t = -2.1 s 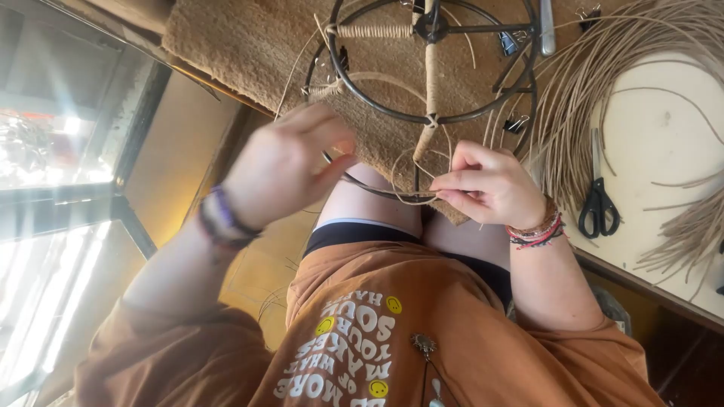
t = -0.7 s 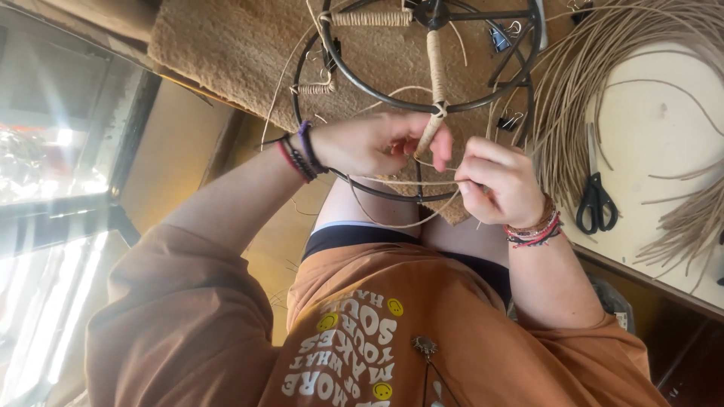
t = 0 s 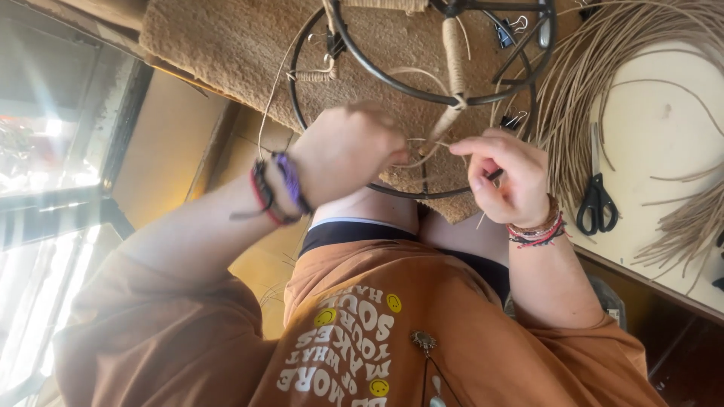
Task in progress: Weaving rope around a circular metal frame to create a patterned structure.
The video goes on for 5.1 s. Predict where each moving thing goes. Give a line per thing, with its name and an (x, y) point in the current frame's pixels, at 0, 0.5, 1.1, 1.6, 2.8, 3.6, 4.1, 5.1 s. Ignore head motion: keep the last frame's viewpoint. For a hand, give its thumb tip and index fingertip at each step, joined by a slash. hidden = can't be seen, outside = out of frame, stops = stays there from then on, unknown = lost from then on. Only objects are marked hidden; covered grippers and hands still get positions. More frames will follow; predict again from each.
round black metal frame: (428, 59) (430, 58) (465, 57) (467, 56) (425, 62) (426, 68) (434, 58) (392, 80)
beige rope strand: (428, 149) (423, 174) (451, 123) (453, 140) (421, 199) (419, 216) (417, 225) (362, 220)
left hand: (406, 162)/(388, 160) (426, 247)/(423, 238) (361, 180)/(384, 151) (368, 175)/(394, 173) (412, 157)/(445, 169) (423, 155)/(421, 152) (427, 160)/(406, 160) (359, 167)/(370, 164)
right hand: (466, 173)/(452, 150) (461, 192)/(458, 188) (519, 163)/(516, 180) (528, 155)/(532, 173) (469, 166)/(479, 182) (482, 150)/(488, 121) (476, 158)/(486, 160) (399, 199)/(391, 193)

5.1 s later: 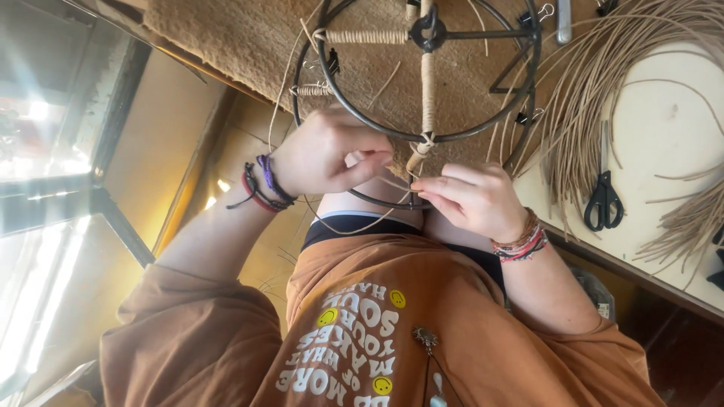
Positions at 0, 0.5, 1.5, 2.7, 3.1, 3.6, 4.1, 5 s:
round black metal frame: (421, 70) (404, 103) (403, 103) (401, 104) (399, 102) (402, 104) (401, 102) (408, 102)
beige rope strand: (387, 213) (360, 180) (390, 190) (377, 231) (315, 198) (426, 120) (317, 206) (232, 125)
left hand: (389, 158)/(399, 156) (333, 179)/(337, 182) (382, 223)/(378, 223) (386, 180)/(390, 171) (248, 166)/(247, 155) (371, 191)/(381, 185) (200, 161)/(212, 176) (394, 180)/(401, 177)
right hand: (423, 192)/(414, 186) (391, 202)/(386, 197) (397, 205)/(392, 200) (394, 213)/(388, 211) (393, 210)/(386, 209) (389, 217)/(387, 214) (405, 208)/(395, 206) (412, 179)/(409, 182)

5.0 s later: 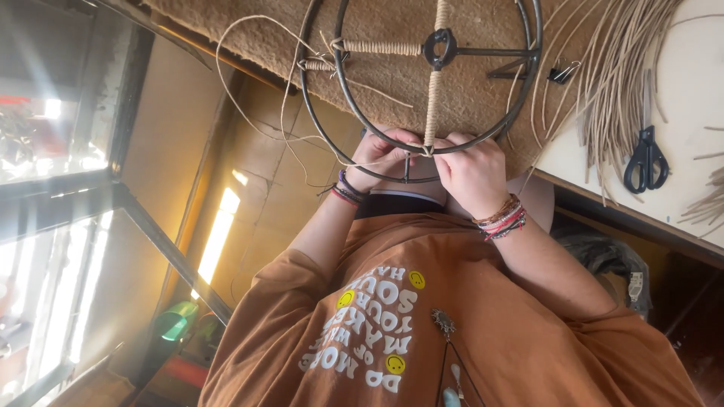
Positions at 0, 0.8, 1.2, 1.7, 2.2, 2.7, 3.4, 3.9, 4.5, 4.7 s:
round black metal frame: (428, 63) (436, 61) (435, 58) (429, 63) (428, 67) (420, 68) (431, 50) (413, 58) (421, 62) (417, 62)
beige rope strand: (243, 102) (247, 145) (366, 223) (407, 169) (355, 159) (369, 172) (372, 158) (406, 152) (368, 169) (322, 146)
left hand: (416, 150)/(423, 146) (416, 145)/(409, 144) (380, 152)/(382, 155) (388, 161)/(402, 157) (312, 134)/(311, 152) (355, 154)/(344, 150) (365, 138)/(363, 136) (319, 161)/(315, 162) (411, 154)/(418, 131) (408, 146)/(416, 146)
right hand: (436, 147)/(432, 151) (419, 184)/(443, 182) (414, 187)/(436, 182) (405, 174)/(397, 148) (414, 167)/(408, 163) (412, 171)/(409, 168) (427, 167)/(422, 166) (423, 159)/(417, 160) (461, 135)/(441, 146) (445, 146)/(452, 135)

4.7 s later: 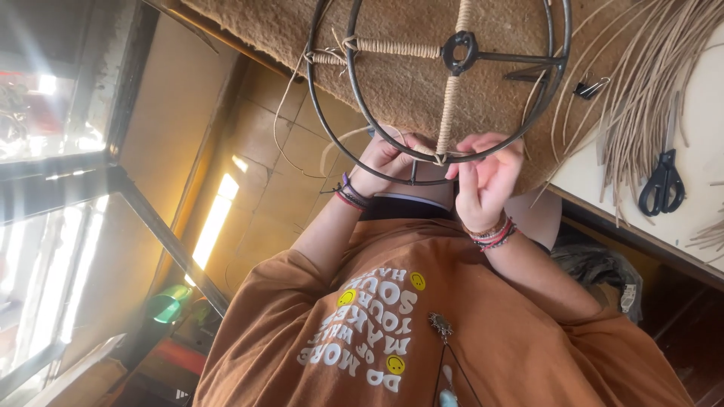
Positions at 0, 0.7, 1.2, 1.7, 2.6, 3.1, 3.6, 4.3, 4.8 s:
round black metal frame: (443, 66) (448, 57) (449, 57) (448, 58) (446, 53) (446, 56) stops
beige rope strand: (335, 145) (404, 147) (357, 129) (374, 147) (393, 151) (344, 152) (355, 127) (383, 157) (360, 146)
left hand: (425, 152)/(433, 152) (413, 145)/(409, 146) (392, 153)/(410, 155) (336, 129)/(334, 133) (400, 157)/(417, 141) (428, 147)/(428, 141) (423, 144)/(422, 148) (384, 160)/(399, 162) (330, 136)/(303, 128)
right hand: (467, 157)/(476, 146) (421, 170)/(431, 163) (416, 168)/(411, 150) (436, 162)/(431, 162) (484, 160)/(465, 166) (492, 146)/(478, 142) (411, 183)/(418, 179) (409, 165)/(400, 155) (443, 155)/(431, 156)

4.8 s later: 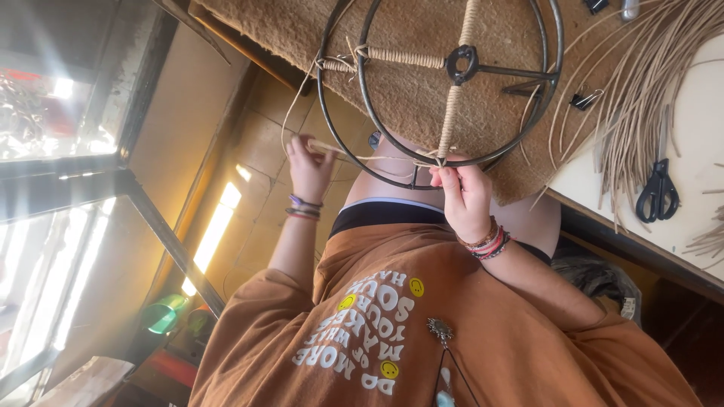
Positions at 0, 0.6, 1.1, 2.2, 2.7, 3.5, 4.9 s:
beige rope strand: (368, 156) (368, 154) (344, 134) (385, 162) (354, 142) (365, 172) (374, 158)
left hand: (338, 148)/(312, 139) (359, 157)/(359, 153) (422, 165)/(436, 145) (371, 158)/(374, 153) (343, 145)/(318, 139) (413, 159)/(414, 164) (414, 185)/(416, 167)
right hand: (447, 164)/(435, 165) (466, 173)/(449, 171) (489, 164)/(471, 168) (418, 174)/(411, 171) (460, 170)/(440, 175) (436, 198)/(438, 211) (472, 160)/(453, 160)

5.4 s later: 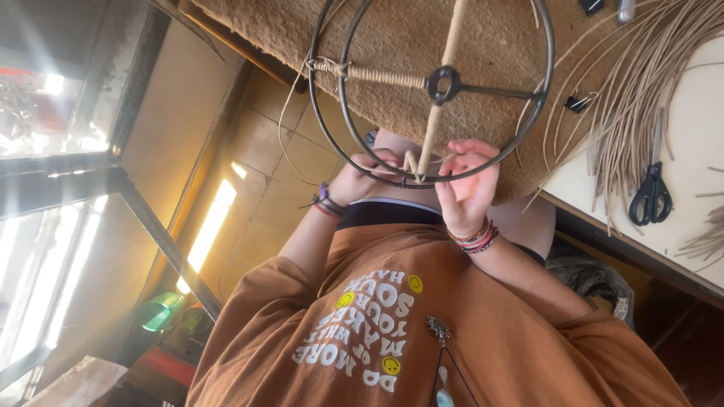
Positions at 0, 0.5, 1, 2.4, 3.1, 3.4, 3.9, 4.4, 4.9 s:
beige rope strand: (436, 159) (363, 165) (384, 162) (390, 167) (368, 151) (392, 168) (396, 167) (388, 159) (361, 152)
left hand: (395, 163)/(400, 166) (386, 174)/(397, 177) (367, 151)/(365, 146) (377, 166)/(383, 169) (316, 129)/(317, 129) (377, 158)/(386, 155) (405, 156)/(427, 158) (383, 168)/(396, 175) (306, 139)/(308, 127)
right hand: (437, 174)/(458, 159) (400, 178)/(389, 168) (413, 175)/(404, 171) (414, 193)/(418, 192) (443, 168)/(430, 176) (450, 157)/(437, 164) (440, 159)/(442, 159) (397, 176)/(394, 166) (444, 171)/(428, 179)

